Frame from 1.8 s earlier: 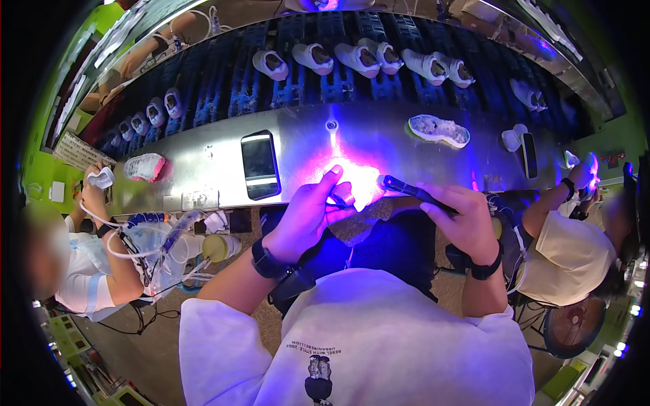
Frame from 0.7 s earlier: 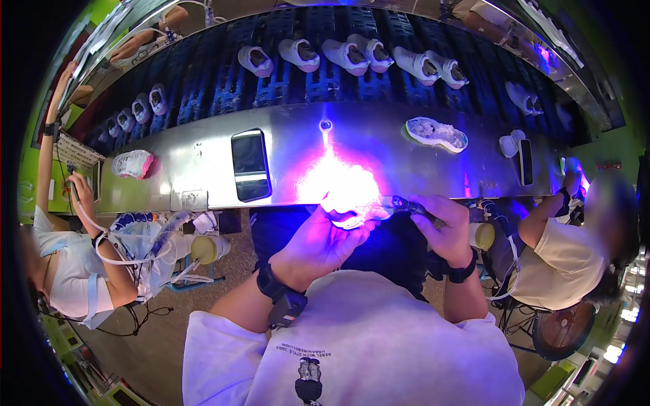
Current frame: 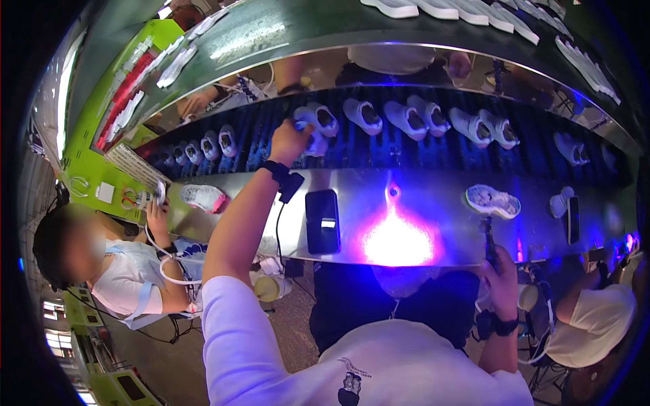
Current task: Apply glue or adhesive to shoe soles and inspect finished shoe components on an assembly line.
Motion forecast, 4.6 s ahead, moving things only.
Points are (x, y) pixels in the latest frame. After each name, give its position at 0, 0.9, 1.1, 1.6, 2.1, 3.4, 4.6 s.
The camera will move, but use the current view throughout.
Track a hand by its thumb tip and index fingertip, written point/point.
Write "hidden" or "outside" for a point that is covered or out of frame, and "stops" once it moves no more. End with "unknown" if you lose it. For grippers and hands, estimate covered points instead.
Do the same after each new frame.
black-handled glue brush: (490, 244) (492, 222) (494, 224) (505, 233) (505, 237) (487, 280) (493, 281)
small white sneaker with pink heel: (309, 132) (282, 136) stops
small white sneaker with pink heel: (323, 118) (323, 116) (322, 124) (329, 138) stops
small white sneaker with pink heel: (363, 116) (363, 116) (363, 116) (369, 126) (433, 229) (465, 268) (460, 259)
left hand: (312, 126)/(296, 128) (337, 125)/(320, 109) (332, 133)/(318, 110) (379, 142)/(365, 112) (417, 248)/(420, 212) (444, 273)/(461, 265) (431, 268)/(456, 240)
right hand: (482, 264)/(483, 249) (489, 243)/(493, 223) (490, 245)/(495, 226) (500, 251)/(504, 236) (502, 255)/(507, 230) (487, 297)/(486, 274) (491, 295)/(492, 272)

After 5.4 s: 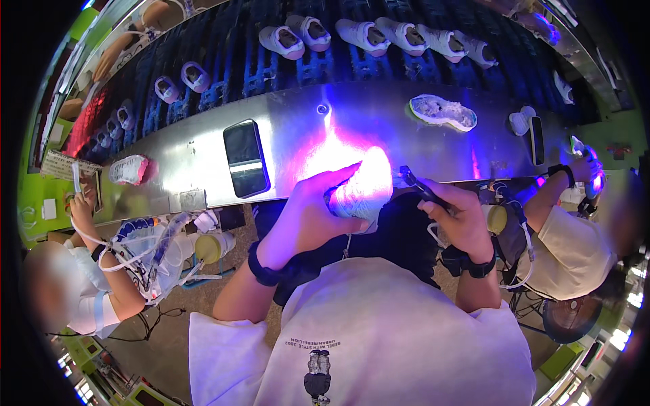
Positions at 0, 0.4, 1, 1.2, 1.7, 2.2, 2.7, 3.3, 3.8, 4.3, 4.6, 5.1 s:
black-handled glue brush: (422, 189) (415, 181) (408, 192) (415, 183) (428, 203) (418, 185) (414, 169) (406, 180) (430, 156) (443, 141) (429, 137) (445, 141)
small white sneaker with pink heel: (363, 189) (359, 197) (367, 192) (371, 193) (365, 175) (353, 182) (360, 178) (344, 193) (223, 65) (209, 66) (200, 70) (200, 70)
small white sneaker with pink heel: (281, 41) (281, 41) (281, 41) (281, 41) (281, 41) (281, 41) (281, 41) (281, 41) (281, 41) (281, 41) (241, 39) (235, 56)
small white sneaker with pink heel: (309, 31) (309, 31) (309, 31) (309, 31) (309, 31) (309, 31) (309, 31) (309, 31) (309, 31) (309, 31) (309, 31) (276, 13)
left hand: (364, 226)/(361, 166) (361, 235)/(348, 171) (370, 206)/(359, 190) (376, 202)/(363, 192) (372, 184)/(361, 168) (341, 163)/(352, 185) (334, 164)/(363, 183) (326, 187)/(352, 182) (232, 66)/(213, 65) (222, 51)/(208, 55) (259, 54)/(241, 37) (279, 51)/(261, 22)
right hand: (424, 206)/(421, 178) (423, 201)/(417, 171) (416, 209)/(410, 183) (423, 201)/(419, 174) (434, 220)/(426, 195) (437, 203)/(427, 175) (431, 183)/(420, 156) (406, 199)/(400, 172) (426, 182)/(426, 157) (439, 161)/(442, 141) (427, 157)/(428, 136) (442, 161)/(444, 142)

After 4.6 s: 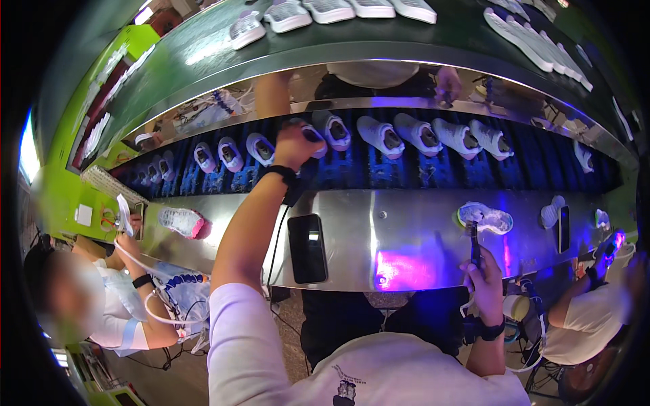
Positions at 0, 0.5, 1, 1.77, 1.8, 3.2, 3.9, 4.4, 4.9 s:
black-handled glue brush: (474, 247) (488, 250) (490, 255) (488, 289) (486, 289) (481, 303) (485, 289) (486, 265) (486, 277)
small white sneaker with pink heel: (332, 130) (330, 130) (403, 241) (449, 319) (448, 320) (448, 286) (444, 284) (449, 281) (449, 289)
left hand: (323, 145)/(305, 123) (341, 143)/(324, 110) (385, 279)/(399, 238) (429, 319)/(450, 315) (428, 320)/(450, 316) (415, 291)/(444, 268) (424, 297)/(441, 267) (445, 308)/(438, 263) (449, 312)/(438, 272)
right hand: (471, 266)/(474, 245) (483, 269)/(487, 250) (487, 272)/(491, 250) (489, 305)/(494, 280) (487, 304)/(493, 279) (483, 318)/(479, 296) (493, 302)/(494, 280) (489, 279)/(488, 258) (488, 290)/(486, 270)

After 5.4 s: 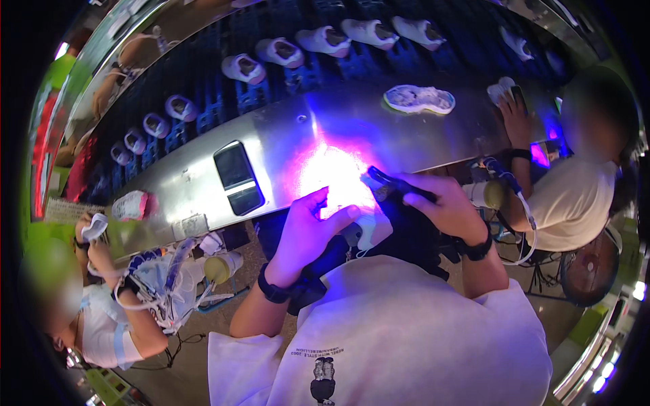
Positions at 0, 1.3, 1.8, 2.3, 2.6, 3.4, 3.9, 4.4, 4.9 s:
black-handled glue brush: (396, 185) (385, 169) (406, 173) (377, 179) (423, 142) (430, 131) (431, 140) (425, 161) (420, 168)
small white sneaker with pink heel: (355, 201) (336, 186) (348, 184) (276, 115) (204, 91) (199, 96) stops
small white sneaker with pink heel: (280, 52) (280, 52) (280, 52) (280, 52) (280, 52) (275, 30) (384, 120) (411, 185) (399, 183)
left hand: (355, 210)/(350, 196) (311, 180)/(341, 182) (321, 171)/(358, 176) (275, 122)/(263, 106) (210, 82)/(194, 90) (285, 81)/(264, 62) (342, 163)/(331, 127) (363, 193)/(380, 171) (370, 194)/(390, 181)
right hand: (407, 203)/(395, 175) (407, 182)/(391, 155) (405, 185)/(396, 158) (388, 194)/(380, 172) (422, 165)/(420, 145) (430, 152)/(431, 133) (435, 162)/(433, 135) (435, 180)/(430, 150) (431, 187)/(424, 159)

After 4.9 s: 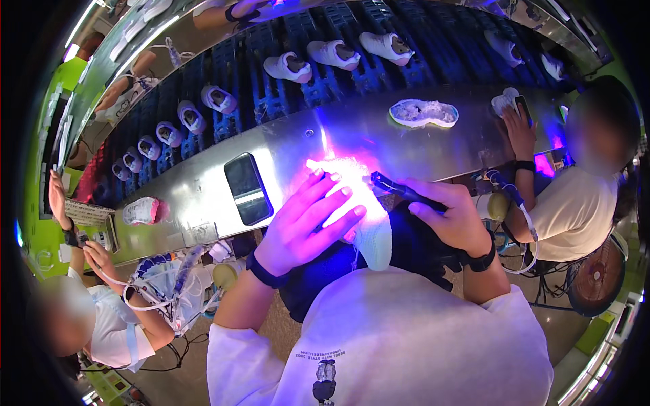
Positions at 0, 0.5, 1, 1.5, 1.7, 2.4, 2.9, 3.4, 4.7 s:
black-handled glue brush: (400, 190) (408, 200) (414, 216) (414, 202) (415, 196) (409, 179) (407, 216) (424, 203) (396, 181)
small white sneaker with pink heel: (361, 215) (361, 199) (360, 202) (353, 199) (351, 196) (356, 196) (354, 210) (358, 180) (350, 200)
left hand: (343, 221)/(361, 208) (327, 205)/(351, 189) (332, 214)/(349, 181) (332, 215)/(341, 178) (338, 218)/(345, 178) (365, 233)/(348, 183) (361, 224)/(358, 204) (365, 192)/(336, 167) (332, 196)/(367, 201)
right hand: (413, 211)/(404, 180) (417, 215)/(405, 189) (419, 236)/(407, 208) (429, 221)/(419, 193) (429, 211)/(418, 185) (417, 196)/(404, 172) (415, 230)/(403, 203) (432, 217)/(420, 193) (411, 197)/(397, 171)

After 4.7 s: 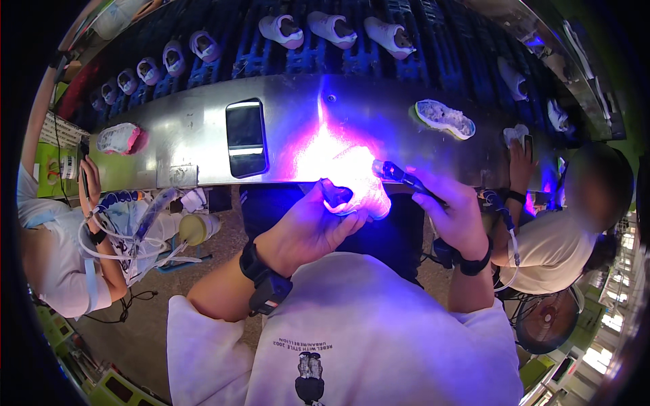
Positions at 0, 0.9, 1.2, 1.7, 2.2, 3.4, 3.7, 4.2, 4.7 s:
black-handled glue brush: (406, 179) (397, 185) (427, 147) (435, 153) (435, 175) (444, 160) (445, 158) (458, 175) (444, 177)
small white sneaker with pink heel: (355, 187) (317, 109) (346, 139) (382, 157) (338, 102) (225, 39) stops
small white sneaker with pink heel: (332, 28) (332, 28) (332, 28) (332, 28) (332, 28) (332, 35) (386, 126) (436, 180) (442, 194)
left hand: (329, 175)/(367, 191) (320, 126)/(303, 88) (343, 158)/(327, 106) (382, 188)/(361, 125) (335, 102)/(318, 83) (335, 58)/(326, 30) (344, 162)/(367, 128) (390, 181)/(409, 144) (390, 189)/(418, 188)
right hand: (417, 199)/(411, 169) (400, 201)/(401, 175) (428, 165)/(433, 134) (440, 177)/(442, 141) (432, 195)/(434, 169) (438, 182)/(441, 163) (440, 178)/(446, 157) (456, 193)/(459, 168) (447, 196)/(451, 168)

